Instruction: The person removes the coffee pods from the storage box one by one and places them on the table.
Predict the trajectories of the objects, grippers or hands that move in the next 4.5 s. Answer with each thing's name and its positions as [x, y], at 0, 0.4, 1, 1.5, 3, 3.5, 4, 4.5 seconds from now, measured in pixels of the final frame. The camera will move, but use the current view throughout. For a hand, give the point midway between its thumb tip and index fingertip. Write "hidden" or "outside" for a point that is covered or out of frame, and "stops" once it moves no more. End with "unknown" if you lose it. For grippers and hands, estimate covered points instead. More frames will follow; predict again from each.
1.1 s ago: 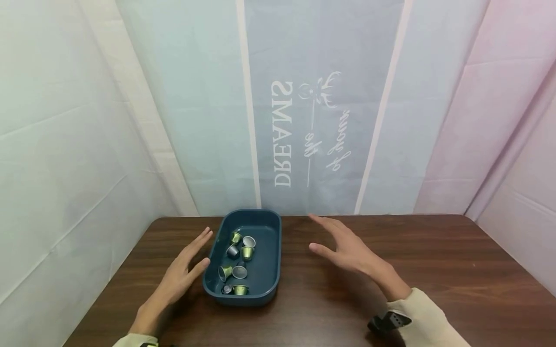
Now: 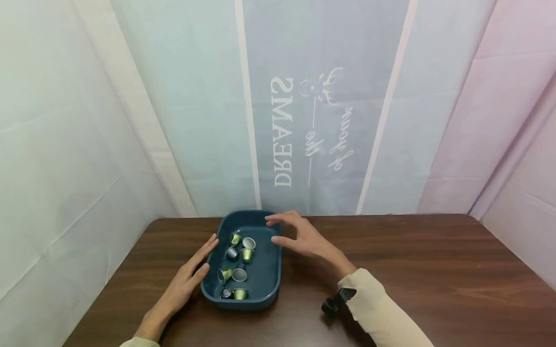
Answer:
right hand: [272, 230] [259, 233] [252, 237] [250, 237] [249, 245] [246, 249] stops

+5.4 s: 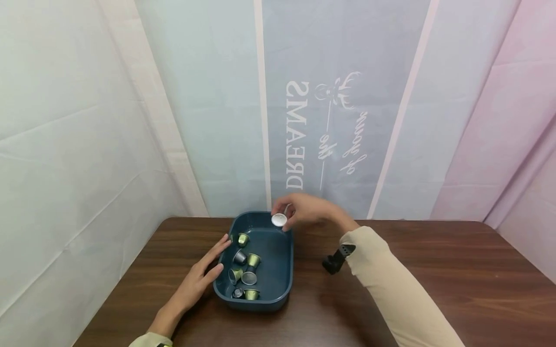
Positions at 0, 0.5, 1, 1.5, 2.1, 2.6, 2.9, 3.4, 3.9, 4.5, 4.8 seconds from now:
dark blue coffee pod with silver top: [279, 221] [309, 225] [314, 237] stops
right hand: [283, 226] [312, 229] [317, 241] [320, 243] [318, 243] [318, 243] [318, 243] [319, 242] [322, 236] [297, 230] [281, 233]

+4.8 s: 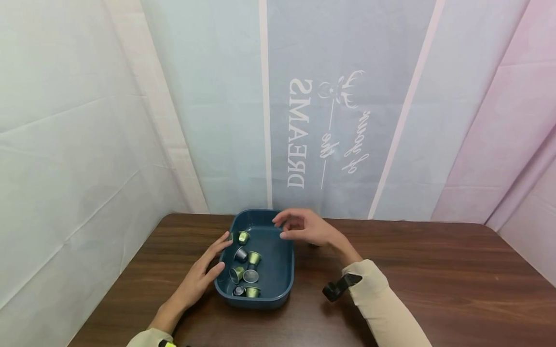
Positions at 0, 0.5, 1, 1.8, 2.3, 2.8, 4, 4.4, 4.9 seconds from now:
dark blue coffee pod with silver top: [242, 254] [242, 254] [242, 254] [240, 255] [240, 259] [240, 260] [240, 238] [251, 230] [273, 225]
right hand: [282, 231] [258, 238] [246, 240] [243, 257] [241, 261] [241, 264] [246, 241] [258, 233] [283, 228]

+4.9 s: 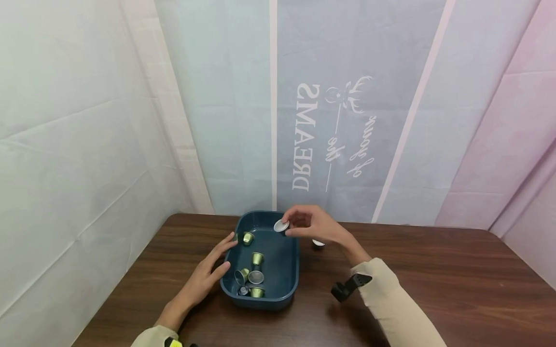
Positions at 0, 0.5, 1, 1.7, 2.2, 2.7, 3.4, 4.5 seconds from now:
dark blue coffee pod with silver top: [282, 227] [312, 225] [331, 229] [339, 260] stops
right hand: [289, 230] [319, 229] [338, 232] [346, 244] [345, 253] [331, 248] [325, 243] [332, 243]

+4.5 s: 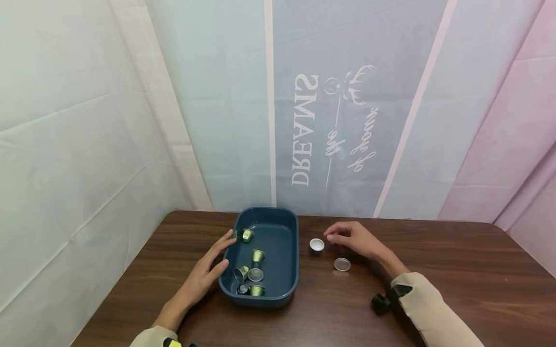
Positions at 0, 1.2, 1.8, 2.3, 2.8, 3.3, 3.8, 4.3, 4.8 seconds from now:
dark blue coffee pod with silver top: [342, 264] [342, 263] [339, 248] [336, 247] stops
right hand: [332, 240] [345, 261] [340, 244] [338, 243] [336, 242] [338, 239] [341, 226] [308, 219] [273, 225]

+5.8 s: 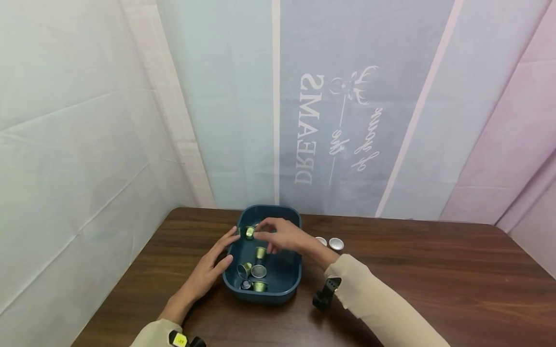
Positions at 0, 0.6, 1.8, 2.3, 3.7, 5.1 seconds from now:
green coffee pod with silver top: [261, 253] [256, 252] [248, 260] [251, 253] [295, 228] [357, 241]
right hand: [258, 235] [257, 252] [247, 265] [249, 256] [299, 234] [362, 245]

